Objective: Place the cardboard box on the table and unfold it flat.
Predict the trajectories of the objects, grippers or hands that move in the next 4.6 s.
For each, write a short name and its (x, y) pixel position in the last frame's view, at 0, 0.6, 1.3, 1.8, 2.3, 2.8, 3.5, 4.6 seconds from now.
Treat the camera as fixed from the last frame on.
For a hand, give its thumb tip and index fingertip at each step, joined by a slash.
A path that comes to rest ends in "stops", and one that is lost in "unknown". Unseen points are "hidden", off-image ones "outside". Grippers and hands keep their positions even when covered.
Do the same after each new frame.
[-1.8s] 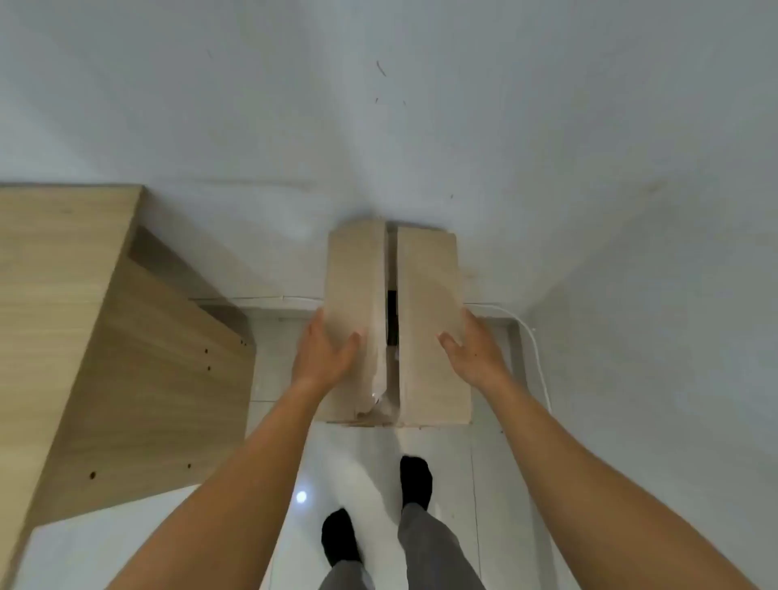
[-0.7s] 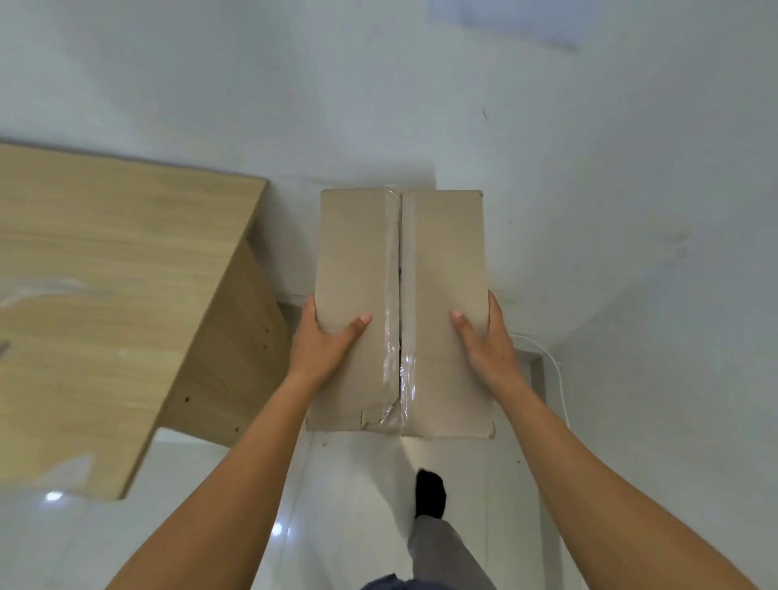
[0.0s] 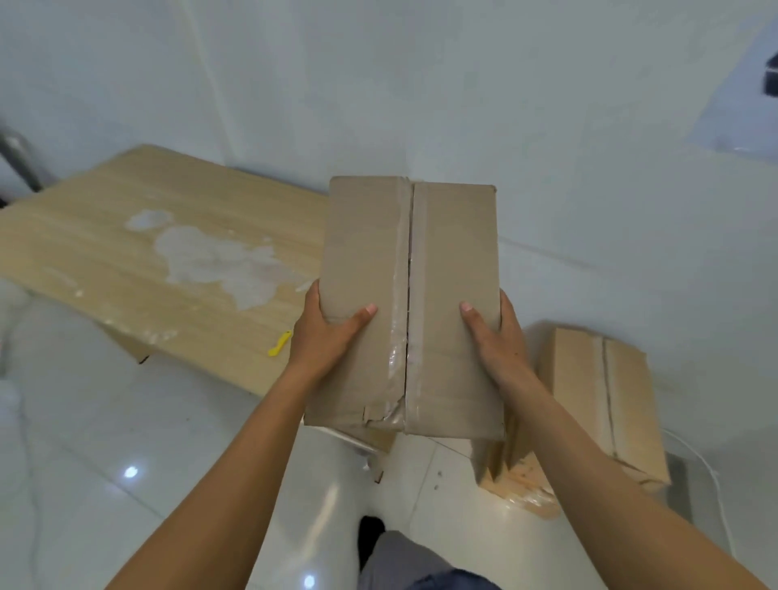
cardboard box with yellow printed interior: (407, 307) (280, 228) (250, 241) (242, 227) (213, 204) (204, 201) (196, 203) (217, 236)
left hand: (372, 303)/(332, 277) (250, 216)/(228, 204) (230, 223)/(227, 205) (224, 217)/(231, 204) (233, 147)/(252, 136) (225, 157)/(239, 139) (212, 157)/(217, 150) (200, 232)/(229, 223)
right hand: (466, 300)/(489, 284) (318, 219)/(340, 219) (277, 234)/(298, 247) (261, 222)/(278, 206) (230, 178)/(268, 164) (226, 162)/(262, 165) (191, 170)/(210, 169) (246, 241)/(275, 238)

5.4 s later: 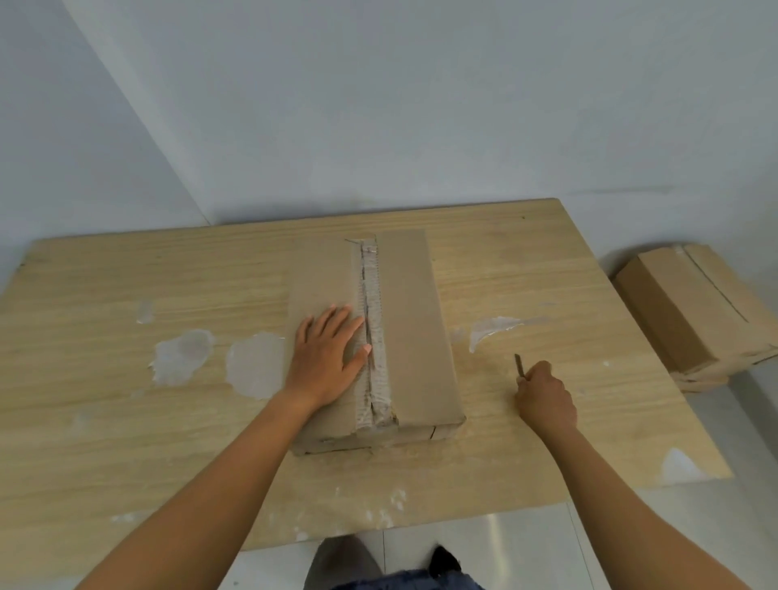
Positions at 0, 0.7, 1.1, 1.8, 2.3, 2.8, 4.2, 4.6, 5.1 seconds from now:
cardboard box with yellow printed interior: (372, 341) (356, 336) (354, 335) (357, 337) (347, 336) (358, 340) (362, 325) (362, 317) (371, 332)
yellow-handled knife: (523, 375) (324, 215) (318, 216) (326, 294) (321, 313) hidden hidden hidden hidden
left hand: (367, 343)/(361, 315) (342, 292)/(347, 270) (339, 289)/(344, 271) (334, 286)/(339, 264) (340, 358)/(343, 326) (342, 356)/(341, 326) (373, 262)/(374, 230) (357, 251)/(344, 225) (321, 311)/(289, 282)
right hand: (523, 379)/(532, 381) (361, 240)/(372, 249) (359, 240)/(369, 248) (370, 310)/(379, 314) (365, 320)/(376, 324) (362, 402)/(369, 406) (432, 327)/(435, 319) (459, 332)/(463, 316) (455, 288)/(453, 282)

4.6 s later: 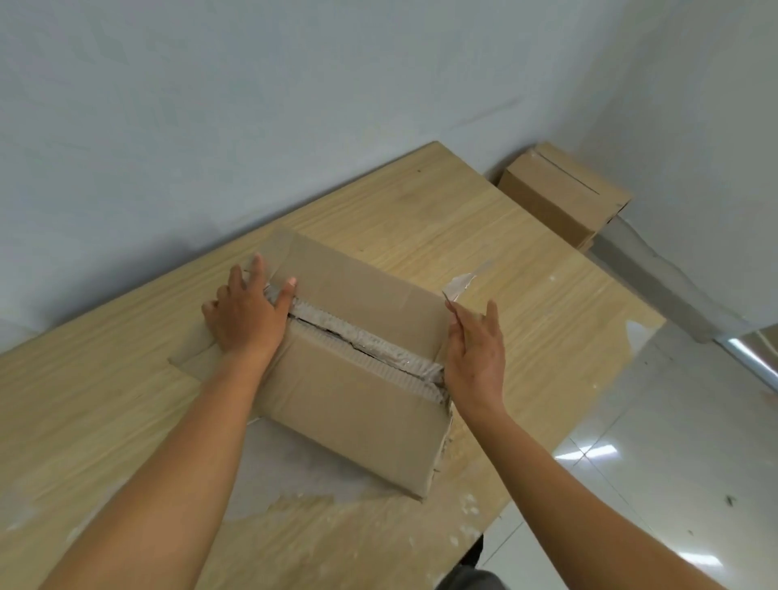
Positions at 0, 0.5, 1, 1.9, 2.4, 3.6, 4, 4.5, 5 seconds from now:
cardboard box with yellow printed interior: (340, 353) (358, 363) (383, 358) (395, 349) (390, 352) (336, 349) (329, 355) (354, 341) (366, 336)
yellow-handled knife: hidden hidden (465, 290) (473, 291) (493, 313) hidden hidden (402, 317) (411, 318)
left hand: (290, 281)/(254, 256) (293, 373)/(229, 359) (493, 340)/(437, 306) (480, 337)/(439, 305) (472, 338)/(436, 307) (318, 314)/(277, 277) (311, 340)/(256, 285) (315, 355)/(249, 329) (320, 314)/(300, 304)
right hand: (457, 320)/(448, 301) (420, 275)/(409, 268) (471, 291)/(465, 304) (476, 291)/(479, 310) (497, 312)/(512, 330) (420, 279)/(410, 259) (399, 304)/(393, 288) (404, 317)/(400, 291) (423, 319)/(413, 297)

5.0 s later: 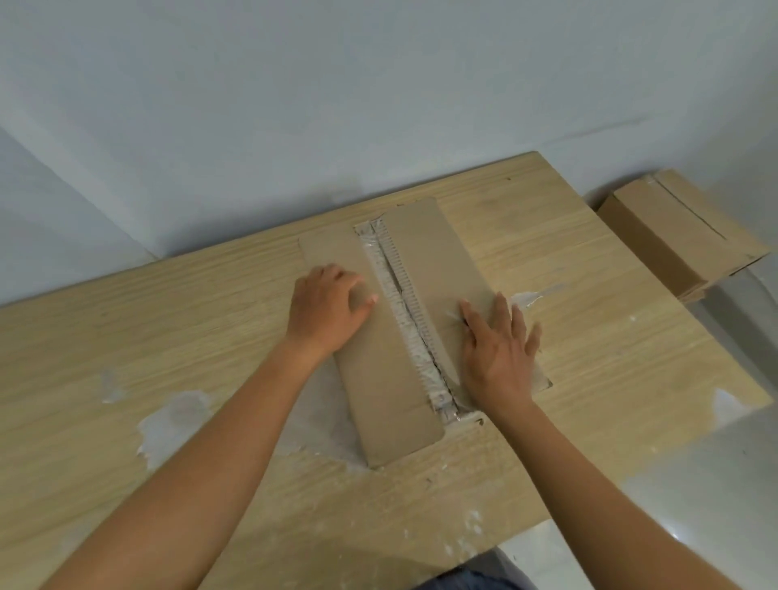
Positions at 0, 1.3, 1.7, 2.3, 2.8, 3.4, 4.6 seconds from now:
cardboard box with yellow printed interior: (411, 326) (416, 323) (430, 322) (433, 319) (430, 322) (426, 327) (416, 340)
yellow-handled knife: (459, 320) (557, 266) (531, 314) (568, 326) (598, 336) (622, 342) (636, 359)
left hand: (372, 294)/(358, 282) (483, 354)/(445, 311) (520, 360)/(493, 319) (503, 354)/(488, 315) (505, 353)/(483, 313) (507, 354)/(483, 318) (398, 337)/(363, 297)
right hand: (470, 324)/(466, 300) (557, 269)/(539, 272) (540, 315)/(530, 330) (536, 349)/(540, 375) (612, 336)/(592, 346) (636, 338)/(632, 338) (470, 337)/(482, 289)

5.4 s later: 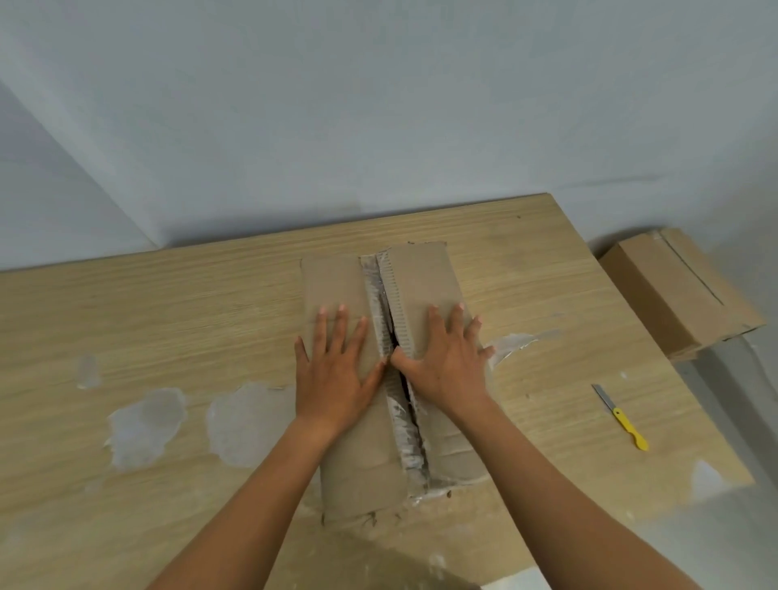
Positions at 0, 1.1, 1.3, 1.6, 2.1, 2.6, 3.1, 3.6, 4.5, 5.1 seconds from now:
cardboard box with yellow printed interior: (391, 377) (411, 388) (413, 383) (410, 377) (402, 376) (401, 369) (466, 390) (475, 378) (484, 359) (432, 346)
left hand: (384, 358)/(360, 313) (255, 341)/(269, 295) (249, 362)/(210, 317) (286, 358)/(243, 316) (308, 356)/(270, 344) (257, 346)/(277, 328) (349, 255)/(381, 234) (462, 215)/(449, 182) (501, 278)/(511, 248) (380, 215)/(325, 194)
right hand: (391, 348)/(434, 304) (505, 297)/(488, 307) (548, 294)/(536, 314) (525, 333)/(523, 313) (478, 346)/(489, 319) (488, 326)/(500, 308) (330, 410)/(341, 309) (586, 287)/(526, 243) (533, 321)/(544, 279) (510, 319)/(524, 268)

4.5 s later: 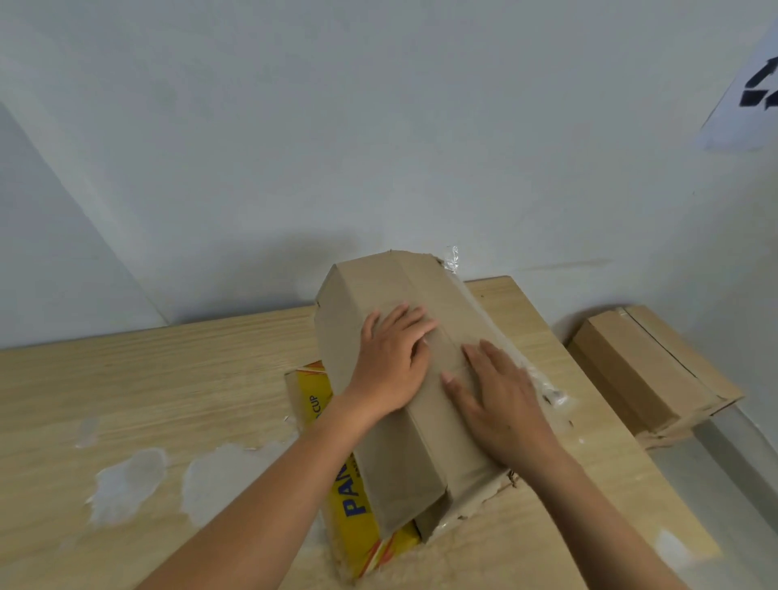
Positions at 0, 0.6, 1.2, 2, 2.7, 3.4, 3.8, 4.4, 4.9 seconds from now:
cardboard box with yellow printed interior: (413, 408) (375, 398) (376, 405) (410, 402) (386, 395) (374, 388) (390, 401) (387, 399) (383, 409)
left hand: (422, 338)/(437, 316) (337, 293)/(301, 278) (289, 256)/(273, 227) (439, 278)/(447, 262) (354, 311)/(337, 265) (265, 286)/(273, 274) (285, 306)/(257, 269) (393, 490)/(370, 484) (316, 359)/(292, 333)
right hand: (445, 372)/(462, 340) (428, 371)/(445, 331) (427, 370)/(450, 335) (445, 327)/(440, 291) (386, 381)/(413, 315) (419, 340)/(469, 307) (438, 335)/(459, 323) (442, 328)/(469, 336) (420, 341)/(452, 338)

